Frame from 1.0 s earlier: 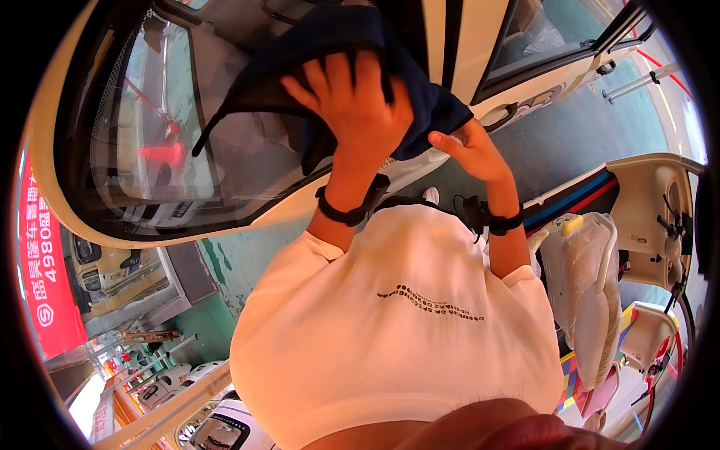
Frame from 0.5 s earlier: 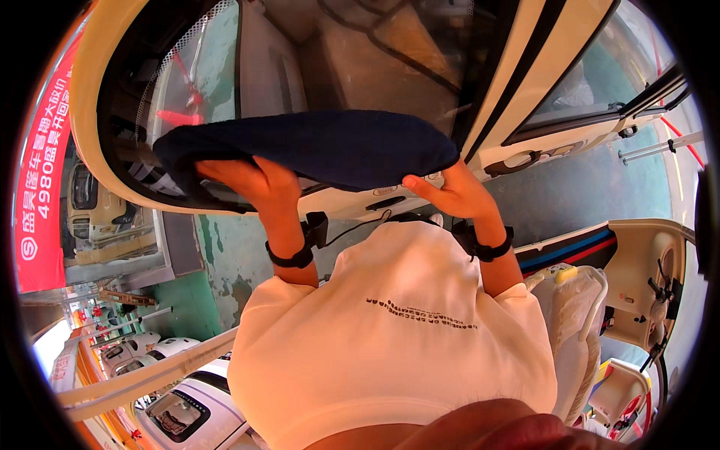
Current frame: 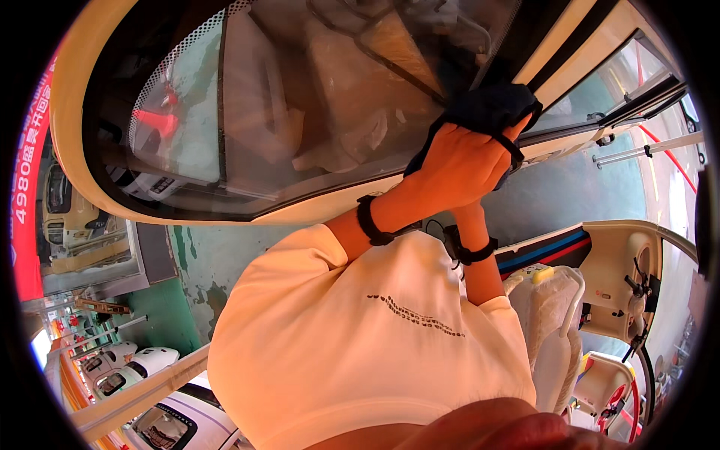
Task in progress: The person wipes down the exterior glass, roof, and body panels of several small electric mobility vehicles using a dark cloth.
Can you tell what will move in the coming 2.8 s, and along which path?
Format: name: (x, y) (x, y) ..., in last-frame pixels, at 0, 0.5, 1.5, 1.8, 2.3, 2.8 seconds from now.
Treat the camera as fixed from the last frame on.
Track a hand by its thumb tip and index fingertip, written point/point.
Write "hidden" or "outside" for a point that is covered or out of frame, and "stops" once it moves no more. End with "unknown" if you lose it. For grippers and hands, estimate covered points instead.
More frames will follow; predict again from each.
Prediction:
dark navy cloth: (486, 115) (435, 96) (508, 99) (529, 122) (548, 125) (566, 126)
left hand: (504, 152)/(518, 127) (384, 200)/(318, 132) (518, 126)/(488, 66) (523, 149)/(532, 115) (548, 144)/(548, 101) (535, 159)/(551, 133)
right hand: (438, 161)/(443, 141) (417, 121)/(422, 96) (503, 110)/(531, 81) (525, 129)/(539, 109) (538, 139)/(536, 116) (583, 106)/(585, 98)

